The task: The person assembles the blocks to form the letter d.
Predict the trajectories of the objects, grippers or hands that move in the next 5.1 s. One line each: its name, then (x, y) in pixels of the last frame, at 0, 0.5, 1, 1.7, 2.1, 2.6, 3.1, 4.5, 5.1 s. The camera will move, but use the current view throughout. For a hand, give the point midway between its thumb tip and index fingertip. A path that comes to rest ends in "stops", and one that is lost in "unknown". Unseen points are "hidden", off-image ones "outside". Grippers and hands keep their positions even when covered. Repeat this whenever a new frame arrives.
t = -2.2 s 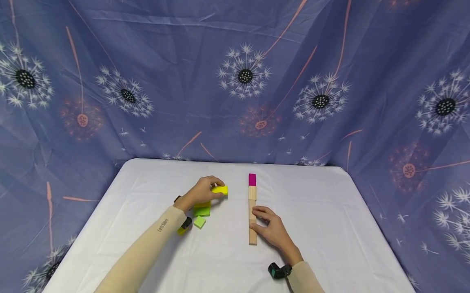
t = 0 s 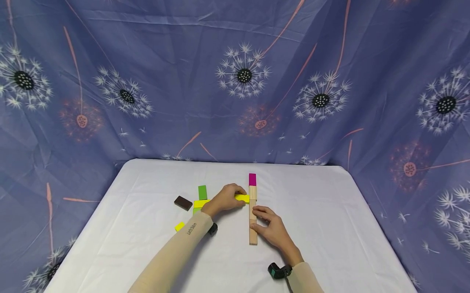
long green block: (203, 192) (203, 192) (201, 192) (200, 192) (201, 193) (203, 189) (209, 185) (223, 195) (224, 201)
left hand: (246, 201) (240, 197) (217, 194) (201, 192) (202, 195) (204, 190) (210, 187) (224, 198) (225, 203)

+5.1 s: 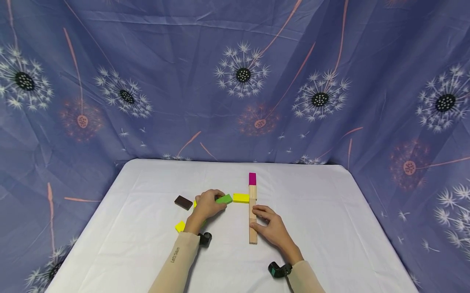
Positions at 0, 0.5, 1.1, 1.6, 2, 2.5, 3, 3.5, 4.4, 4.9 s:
long yellow block: (195, 203) (195, 203) (195, 203) (195, 203) (195, 203) (195, 203) (197, 207) (177, 205) (172, 198) (171, 199)
long light green block: hidden hidden hidden hidden hidden hidden (200, 213) (181, 213) stops
dark brown block: (184, 203) (184, 203) (184, 203) (184, 203) (184, 203) (184, 203) (174, 201) (160, 200) hidden hidden
small yellow square block: (180, 227) (180, 227) (180, 227) (180, 227) (180, 227) (180, 227) (182, 232) (169, 237) stops
small light green square block: (200, 222) (200, 222) (200, 222) (200, 222) (200, 222) (200, 222) (192, 226) (177, 228) stops
left hand: (225, 202) (226, 203) (226, 202) (226, 202) (225, 201) (217, 202) (205, 214) (186, 210) (173, 195) (172, 201)

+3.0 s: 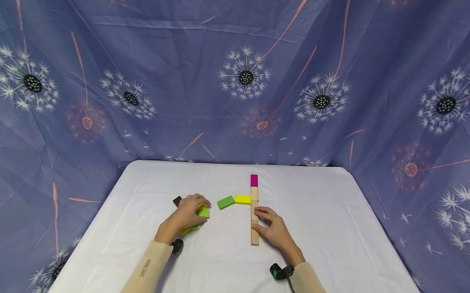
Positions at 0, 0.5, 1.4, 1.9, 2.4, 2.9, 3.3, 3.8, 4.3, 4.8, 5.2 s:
long yellow block: (201, 207) (181, 205) (176, 199) (175, 199) (175, 198) (178, 193) (188, 197) (202, 204) (210, 209) stops
long light green block: (203, 213) (184, 213) stops
dark brown block: (177, 201) (163, 200) hidden hidden hidden hidden (160, 204) stops
small yellow square block: (184, 232) (172, 237) stops
small light green square block: (195, 227) (179, 229) stops
left hand: (208, 215) (188, 211) (175, 196) (174, 201) (174, 200) (177, 196) (188, 200) (203, 206) (210, 212) stops

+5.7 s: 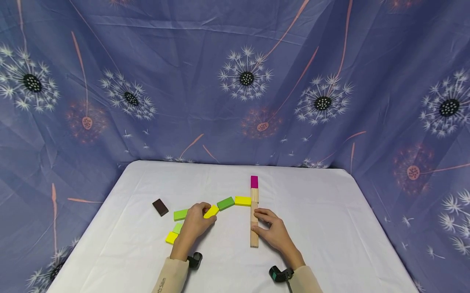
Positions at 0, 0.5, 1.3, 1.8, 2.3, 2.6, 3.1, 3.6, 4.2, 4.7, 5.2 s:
long light green block: (181, 215) (181, 215) (181, 215) (181, 215) (183, 215) (184, 215) (184, 215) (184, 215) (185, 215) (191, 213) (205, 226)
left hand: (212, 214) (213, 213) (188, 207) (182, 210) (184, 213) (185, 213) (187, 215) (187, 217) (187, 215) (193, 214) (207, 229)

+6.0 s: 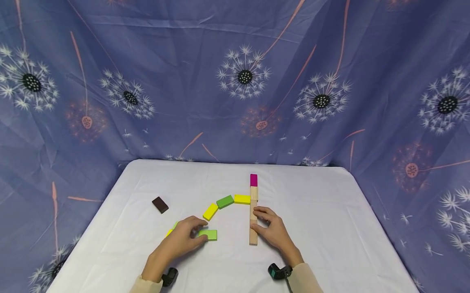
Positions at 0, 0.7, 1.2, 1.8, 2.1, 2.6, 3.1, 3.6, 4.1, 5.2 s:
left hand: (207, 234) (201, 235) (202, 234) (203, 229) (203, 228) (203, 228) (203, 228) (203, 227) (202, 225) (165, 209)

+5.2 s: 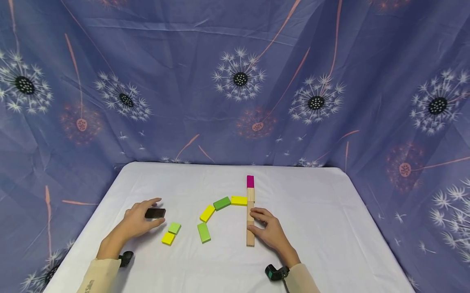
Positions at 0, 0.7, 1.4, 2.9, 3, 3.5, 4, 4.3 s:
dark brown block: (155, 213) (156, 214) (156, 214) (166, 217) (168, 218) (181, 225) (190, 228) (200, 231)
left hand: (161, 212) (159, 214) (160, 216) (168, 219) (171, 220) (186, 227) (195, 231) (205, 234)

